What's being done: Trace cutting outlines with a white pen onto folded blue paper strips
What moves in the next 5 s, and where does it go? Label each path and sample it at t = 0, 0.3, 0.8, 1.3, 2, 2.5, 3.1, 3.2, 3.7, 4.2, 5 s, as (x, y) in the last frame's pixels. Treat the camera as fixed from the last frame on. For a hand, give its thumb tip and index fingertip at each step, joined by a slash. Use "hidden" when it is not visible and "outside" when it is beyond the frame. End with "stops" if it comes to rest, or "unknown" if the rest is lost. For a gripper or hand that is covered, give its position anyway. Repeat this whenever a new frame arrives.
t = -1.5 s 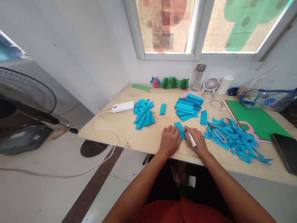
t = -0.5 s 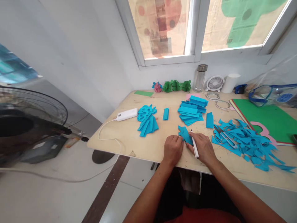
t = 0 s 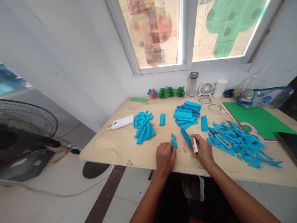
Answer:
white pen: (195, 146) (197, 145) (197, 152) (199, 150) (198, 150) (209, 148) (214, 148) (214, 150) (230, 172) (193, 155) (197, 151)
curvy blue paper template: (174, 141) (174, 135) (175, 137) (175, 137) (175, 137) (175, 137) (175, 137) (175, 137) (175, 137) (181, 143) (184, 132)
folded blue paper strip: (186, 138) (183, 140) (183, 141) (177, 133) (147, 123) stops
folded blue paper strip: (204, 123) (204, 123) (204, 123) (204, 123) (204, 123) (204, 122) (198, 127) (191, 132) (186, 143) (186, 141) (183, 143)
left hand: (173, 149)/(174, 146) (187, 150)/(188, 142) (185, 150)/(188, 149) (173, 132)/(176, 131) (172, 134)/(173, 134) (203, 130)/(200, 127) (192, 129)/(192, 130) (185, 135)/(185, 137) (179, 152)/(178, 145) (176, 149)/(175, 147) (180, 146)/(181, 146)
right hand: (193, 141)/(190, 138) (190, 141)/(188, 138) (192, 145)/(189, 140) (194, 144)/(191, 138) (193, 144)/(190, 139) (202, 141)/(200, 136) (210, 140)/(209, 133) (208, 140)/(207, 133) (220, 156)/(217, 147) (190, 150)/(185, 141) (191, 146)/(189, 137)

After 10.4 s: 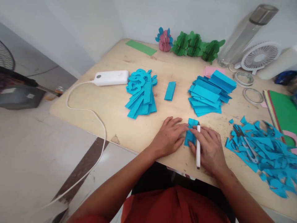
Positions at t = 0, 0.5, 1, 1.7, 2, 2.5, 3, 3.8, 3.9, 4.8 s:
left hand: (182, 138)/(189, 131) (180, 136)/(190, 132) (181, 138)/(189, 135) (182, 139)/(189, 135) (183, 143)/(189, 135) (185, 146)/(189, 135) (186, 146)/(190, 135) (185, 146)/(189, 135) (185, 145)/(189, 135) (185, 143)/(189, 135)

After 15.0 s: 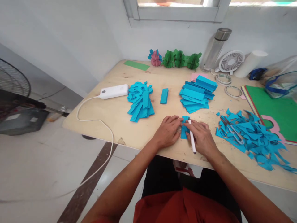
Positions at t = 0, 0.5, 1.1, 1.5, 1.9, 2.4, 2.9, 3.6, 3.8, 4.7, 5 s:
white pen: (192, 136) (192, 136) (192, 137) (192, 136) (192, 136) (192, 136) (191, 137) (205, 131) (206, 122) (200, 118) (198, 119)
right hand: (188, 133)/(182, 123) (188, 133)/(182, 123) (188, 132)/(182, 123) (188, 133)/(182, 124) (188, 133)/(182, 124) (188, 133)/(182, 124) (188, 134)/(182, 124) (194, 125)/(189, 117) (194, 117)/(189, 114) (186, 116)/(184, 117) (186, 116)/(184, 117)

